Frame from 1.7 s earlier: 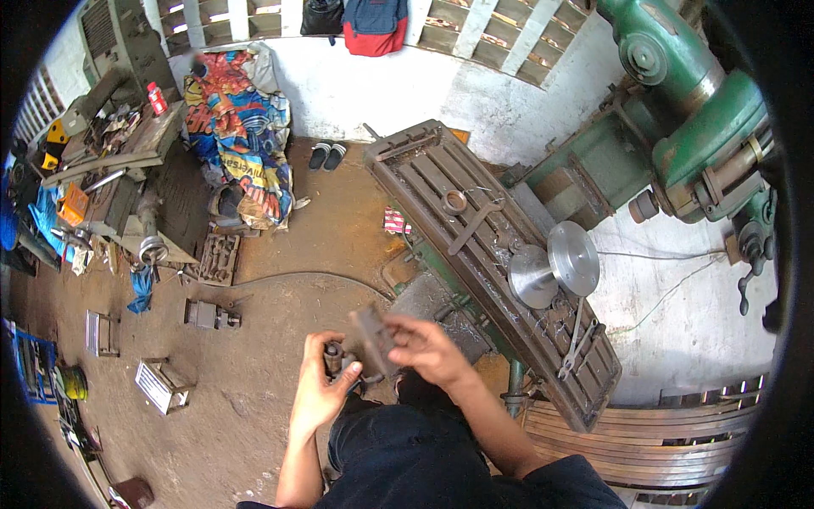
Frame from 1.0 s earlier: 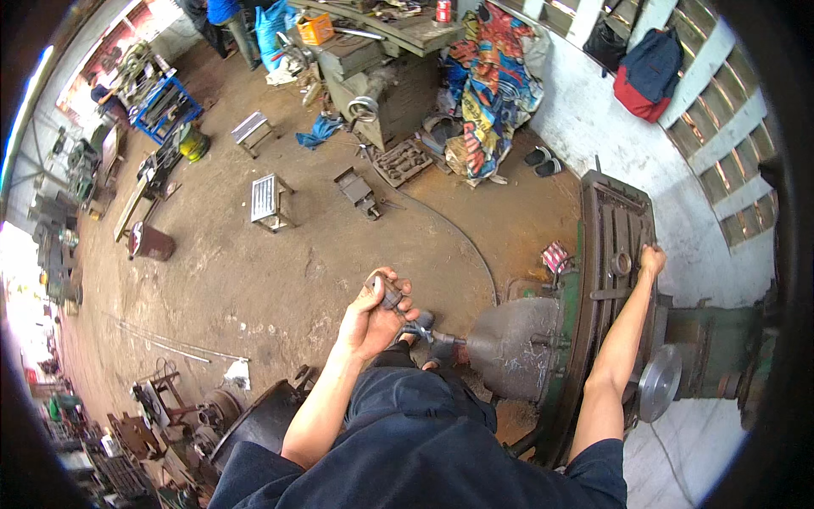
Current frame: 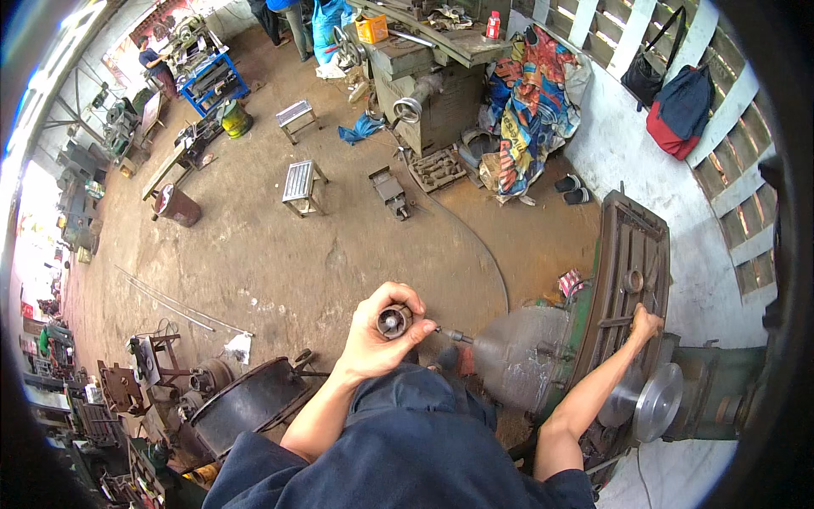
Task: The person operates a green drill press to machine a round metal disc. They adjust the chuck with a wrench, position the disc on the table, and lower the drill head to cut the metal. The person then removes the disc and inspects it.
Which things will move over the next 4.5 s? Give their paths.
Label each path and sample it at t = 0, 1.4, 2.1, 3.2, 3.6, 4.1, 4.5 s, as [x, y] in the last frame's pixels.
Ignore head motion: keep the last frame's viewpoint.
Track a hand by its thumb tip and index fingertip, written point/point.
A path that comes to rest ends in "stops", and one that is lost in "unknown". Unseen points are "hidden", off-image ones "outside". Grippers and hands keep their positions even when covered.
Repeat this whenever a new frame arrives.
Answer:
rusty hook spanner: [623, 321] [221, 189] [206, 189] [252, 214] [256, 188] [269, 200] [248, 203]
collet with thin drill bit: [394, 321] [334, 282] [340, 274] [357, 270] [361, 271] [355, 269] [358, 258]
left hand: [432, 325]/[415, 312] [354, 273]/[346, 271] [357, 265]/[351, 261] [372, 265]/[370, 254] [374, 255]/[369, 251] [369, 260]/[369, 249] [371, 258]/[369, 243]
right hand: [642, 306]/[656, 319] [344, 250]/[383, 235] [367, 287]/[414, 264] [380, 316]/[428, 295] [382, 289]/[411, 259] [390, 304]/[439, 289] [337, 293]/[362, 303]

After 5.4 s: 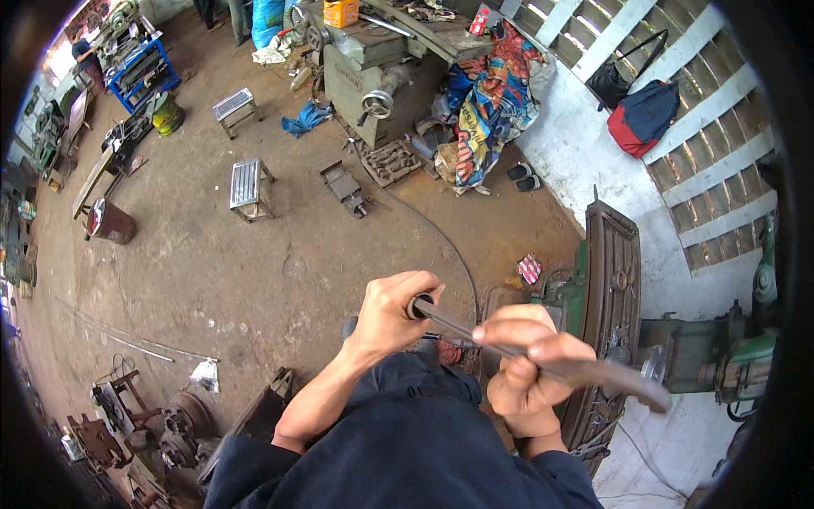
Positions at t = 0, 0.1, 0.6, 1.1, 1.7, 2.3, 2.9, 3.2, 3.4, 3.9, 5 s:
rusty hook spanner: [528, 355] [543, 369] [538, 380] [538, 234] [453, 189] [412, 98] [461, 74] [452, 51] [464, 59] [492, 76] [494, 81]
collet with thin drill bit: [418, 307] [416, 322] [398, 300] [335, 253] [313, 170] [339, 89] [372, 53] [395, 46] [424, 38] [440, 28] outside
left hand: [430, 306]/[433, 294] [428, 313]/[432, 300] [417, 293]/[416, 287] [366, 248]/[356, 249] [298, 163]/[313, 159] [332, 83]/[337, 84] [375, 51]/[365, 54] [405, 44]/[390, 50] [435, 38]/[417, 37] [449, 29]/[436, 29] outside
right hand: [533, 389]/[563, 365] [550, 400]/[578, 377] [502, 372]/[564, 362] [587, 218]/[582, 204] [445, 184]/[447, 184] [412, 98]/[414, 98] [452, 74]/[457, 72] [450, 50]/[450, 55] [468, 58]/[462, 60] [493, 73]/[486, 78] [495, 80]/[490, 83]

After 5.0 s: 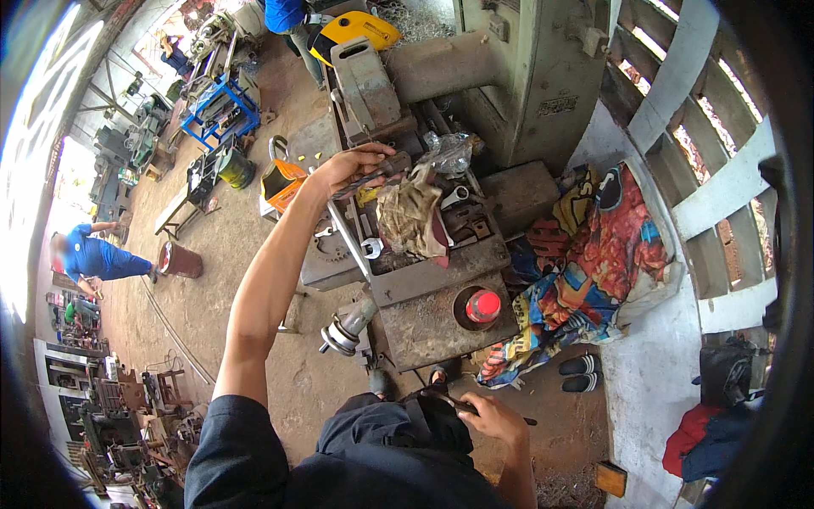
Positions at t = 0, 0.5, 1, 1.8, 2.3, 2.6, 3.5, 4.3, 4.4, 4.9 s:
rusty hook spanner: [468, 408] [472, 394] [475, 391] [470, 385] [457, 388] [450, 384] [298, 435] outside outside [252, 502]
dirty beige rag: [410, 214] [425, 212] [426, 213] [426, 213] [426, 213] [426, 213] hidden hidden hidden hidden
left hand: [379, 156]/[391, 154] [391, 171]/[409, 149] [370, 182]/[379, 175] [372, 194]/[366, 192] [357, 265]/[353, 247] [352, 346]/[345, 325] [270, 469]/[261, 465] outside outside outside
right hand: [461, 415]/[465, 402] [466, 401]/[470, 388] [468, 398]/[473, 385] [462, 392]/[466, 378] [449, 398]/[453, 381] [444, 397]/[447, 377] [305, 445]/[297, 430] outside outside [251, 500]/[251, 501]

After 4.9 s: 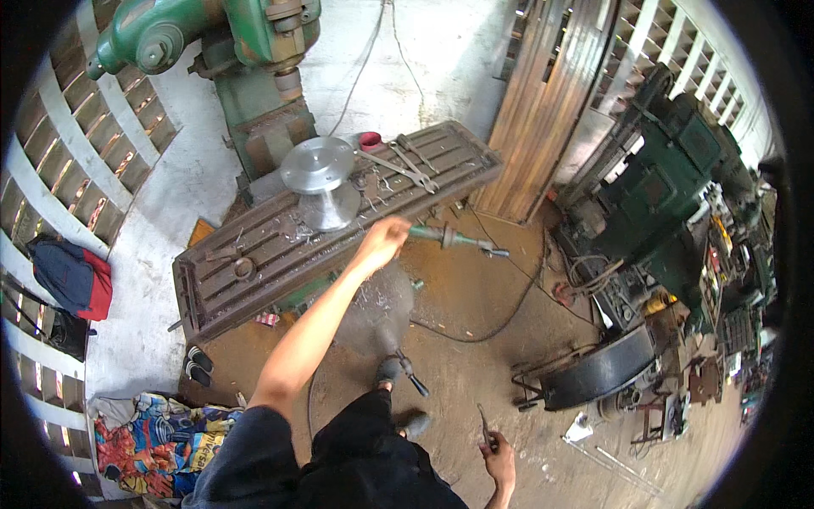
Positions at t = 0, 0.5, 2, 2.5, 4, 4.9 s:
rusty hook spanner: [488, 436] [479, 411] [474, 354] [430, 363] [448, 172] [454, 169]
collet with thick cutting bit: [406, 144] [398, 147] [288, 122] [297, 118] [296, 114] [261, 104]
left hand: [407, 237]/[410, 230] [426, 152]/[402, 145] [282, 139]/[280, 127] [297, 125]/[306, 113] [302, 121]/[306, 111] [260, 110]/[267, 99]
right hand: [482, 446]/[491, 435] [478, 424]/[479, 409] [471, 365]/[476, 347] [428, 374]/[432, 359] [446, 182]/[454, 173] [438, 391]/[432, 403]

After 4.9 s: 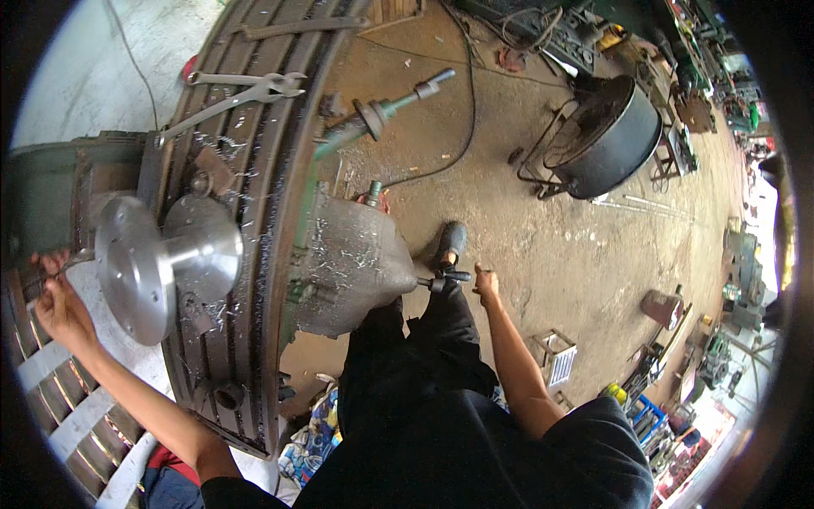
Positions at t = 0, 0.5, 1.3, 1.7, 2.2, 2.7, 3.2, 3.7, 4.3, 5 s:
machine crank handle: [449, 277] [458, 267] [442, 287] [459, 295] [451, 275] [450, 310] [453, 301] [450, 276] [452, 280] [442, 314]
left hand: [49, 282]/[42, 256] [62, 276]/[52, 254] [53, 278]/[42, 251] [51, 262]/[40, 244] [58, 262]/[47, 244] [57, 269]/[47, 247] [56, 276]/[44, 252] [56, 272]/[40, 253] [52, 274]/[37, 267] [47, 276]/[34, 267]
right hand: [472, 260]/[474, 271] [477, 253]/[474, 255] [472, 277]/[469, 287] [515, 292]/[512, 303] [481, 244]/[476, 254] [481, 327]/[480, 333] [513, 308]/[511, 313] [475, 258]/[471, 265] [473, 267]/[469, 274] [488, 338]/[488, 342]

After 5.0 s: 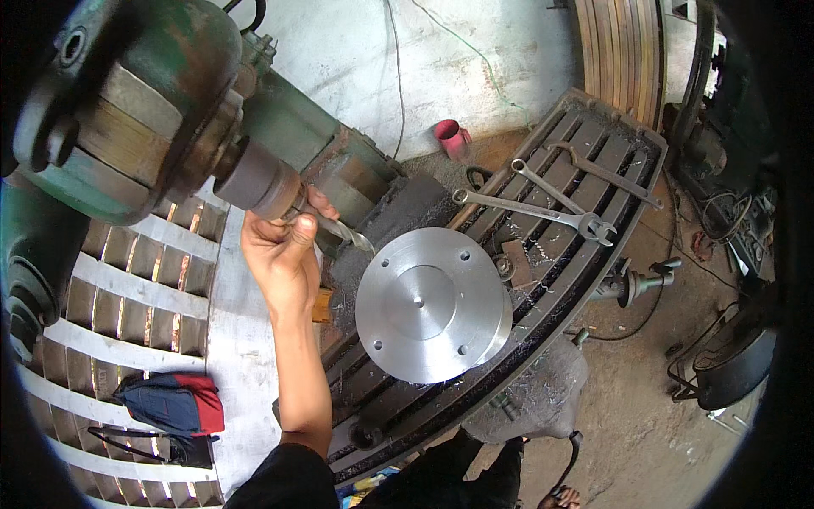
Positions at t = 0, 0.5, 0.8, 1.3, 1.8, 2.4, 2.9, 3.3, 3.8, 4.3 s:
collet with thick cutting bit: [299, 204] [299, 205] [301, 208] [302, 205] [292, 196] [236, 183] [233, 191] [256, 196] [244, 177] [254, 182]
machine crank handle: [568, 464] [601, 438] [573, 458] [584, 437] [573, 441] [569, 464] [593, 436] [542, 468] [543, 464] [591, 436]
left hand: [314, 213]/[293, 187] [311, 213]/[294, 185] [310, 219]/[294, 184] [307, 215]/[292, 179] [290, 209]/[270, 176] [230, 182]/[234, 163] [227, 177]/[231, 158] [245, 179]/[247, 179] [218, 166]/[241, 145] [227, 168]/[249, 145]
right hand: [574, 502]/[571, 505] [641, 449]/[637, 452] [571, 504]/[569, 505] [620, 425]/[610, 428] [592, 443]/[588, 449] [588, 496]/[580, 500] [631, 444]/[621, 450] [553, 493]/[549, 498] [526, 496]/[533, 495] [608, 444]/[615, 443]

